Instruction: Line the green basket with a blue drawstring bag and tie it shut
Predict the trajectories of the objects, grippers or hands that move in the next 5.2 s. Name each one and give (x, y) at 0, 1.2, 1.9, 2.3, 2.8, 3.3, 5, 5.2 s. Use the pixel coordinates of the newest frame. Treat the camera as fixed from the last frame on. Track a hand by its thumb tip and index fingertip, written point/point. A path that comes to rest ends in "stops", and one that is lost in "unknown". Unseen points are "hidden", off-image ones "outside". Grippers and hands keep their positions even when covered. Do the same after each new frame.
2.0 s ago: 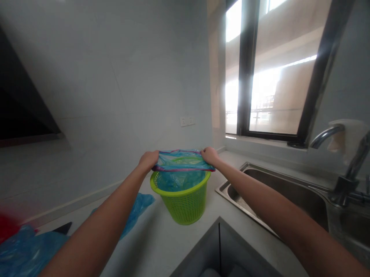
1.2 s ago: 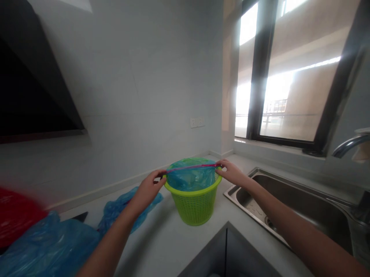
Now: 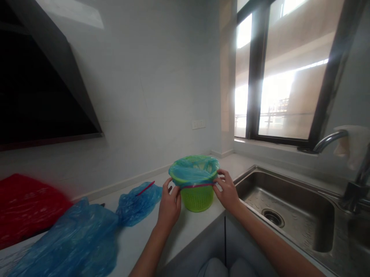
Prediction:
left hand: (178, 192)/(181, 189) (174, 164)/(173, 167) (176, 165)/(172, 164) (174, 166)/(172, 162) (178, 166)/(176, 163) (178, 165)/(176, 162) (178, 169)/(178, 168) (173, 165)/(172, 166)

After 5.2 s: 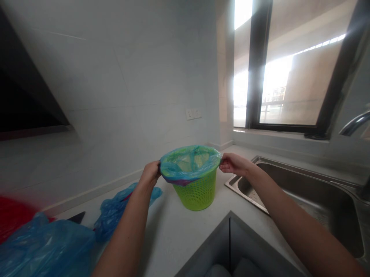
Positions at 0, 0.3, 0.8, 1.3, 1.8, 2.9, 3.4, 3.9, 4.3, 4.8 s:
blue drawstring bag: (190, 163) (189, 164) (192, 165) (194, 167) (198, 159) (196, 160) (200, 163) (194, 164) stops
green plastic basket: (194, 183) (194, 185) (194, 185) (197, 179) (200, 181) (200, 182) (201, 184) (194, 190) (190, 191) (190, 191)
left hand: (165, 162)/(164, 163) (165, 160)/(163, 161) (162, 158)/(162, 160) (166, 158)/(167, 157) (171, 161)/(168, 154) (164, 162)/(164, 166) (169, 162)/(165, 167) (166, 172)/(161, 177) (163, 160)/(164, 165) (168, 160)/(167, 164)
right hand: (218, 159)/(220, 161) (216, 156)/(217, 158) (220, 159)/(222, 153) (224, 159)/(222, 154) (217, 163)/(223, 164) (224, 153)/(227, 154) (227, 158)/(223, 154) (213, 155)/(209, 151) (227, 155)/(226, 157) (221, 165)/(222, 167)

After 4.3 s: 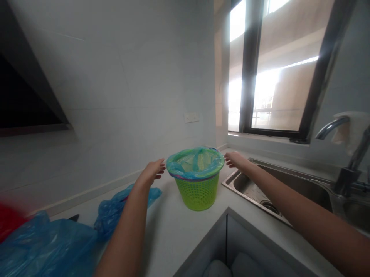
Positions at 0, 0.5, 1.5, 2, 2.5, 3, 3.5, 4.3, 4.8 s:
left hand: (166, 159)/(165, 165) (169, 160)/(168, 164) (165, 157)/(165, 161) (167, 157)/(166, 165) (171, 163)/(168, 168) (172, 164)/(169, 169) (169, 161)/(169, 170) (173, 164)/(170, 169) (175, 163)/(170, 172)
right hand: (225, 155)/(223, 157) (220, 164)/(220, 166) (218, 158)/(214, 154) (221, 156)/(224, 156) (219, 168)/(223, 171) (209, 161)/(214, 158) (217, 160)/(227, 174) (208, 168)/(211, 175) (203, 149)/(207, 155)

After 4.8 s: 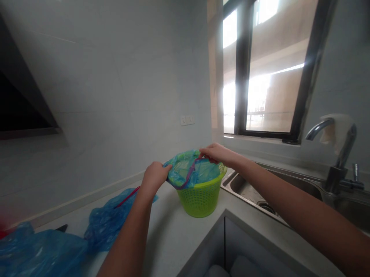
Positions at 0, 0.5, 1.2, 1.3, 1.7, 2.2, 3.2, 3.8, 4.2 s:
blue drawstring bag: (190, 170) (189, 169) (187, 166) (187, 165) (186, 159) (189, 161) (194, 159) (193, 165) (196, 163)
left hand: (172, 165)/(167, 175) (162, 162)/(163, 156) (167, 161)/(168, 145) (168, 163)/(172, 146) (165, 165)/(163, 145) (147, 158)/(146, 151) (155, 161)/(151, 155) (167, 161)/(167, 164) (170, 169)/(168, 164)
right hand: (200, 151)/(203, 157) (207, 155)/(212, 156) (196, 144)/(198, 149) (197, 140)/(195, 145) (205, 131)/(206, 136) (220, 137)/(222, 140) (233, 133)/(238, 138) (231, 138)/(232, 133) (234, 138)/(233, 135)

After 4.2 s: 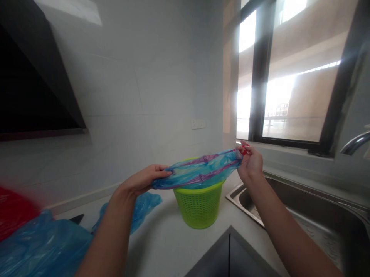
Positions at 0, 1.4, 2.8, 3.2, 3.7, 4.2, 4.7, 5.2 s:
blue drawstring bag: (199, 172) (193, 163) (196, 169) (197, 181) (198, 174) (196, 170) (199, 171) (194, 172)
left hand: (172, 176)/(170, 170) (144, 149)/(140, 143) (162, 156)/(156, 143) (196, 174)/(191, 154) (182, 160)/(173, 150) (160, 163)/(149, 144) (166, 168)/(167, 164) (150, 154)/(143, 159)
right hand: (243, 146)/(244, 143) (241, 148)/(243, 143) (234, 144)/(239, 137) (195, 168)/(194, 174) (204, 160)/(207, 171) (239, 141)/(244, 145) (253, 141)/(256, 145) (228, 149)/(231, 156)

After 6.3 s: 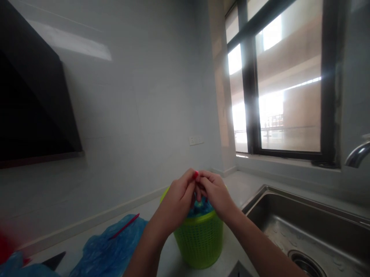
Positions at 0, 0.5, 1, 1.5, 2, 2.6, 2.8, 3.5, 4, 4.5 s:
blue drawstring bag: (199, 206) (200, 205) (198, 201) (200, 203) (203, 200) (197, 199) (197, 202) (198, 190) (197, 193) (199, 199)
left hand: (196, 180)/(199, 189) (197, 185)/(203, 186) (196, 176)/(195, 178) (199, 176)/(198, 179) (204, 181)/(202, 179) (196, 182)/(198, 182) (198, 190)/(200, 191) (173, 174)/(169, 170) (168, 172)/(166, 172) (191, 168)/(193, 176)
right hand: (196, 179)/(197, 188) (193, 183)/(191, 189) (196, 174)/(198, 184) (198, 172)/(200, 184) (201, 170)/(205, 168) (207, 177)/(201, 179) (209, 178)/(206, 180) (218, 164)/(217, 172) (224, 157)/(225, 161) (202, 176)/(196, 169)

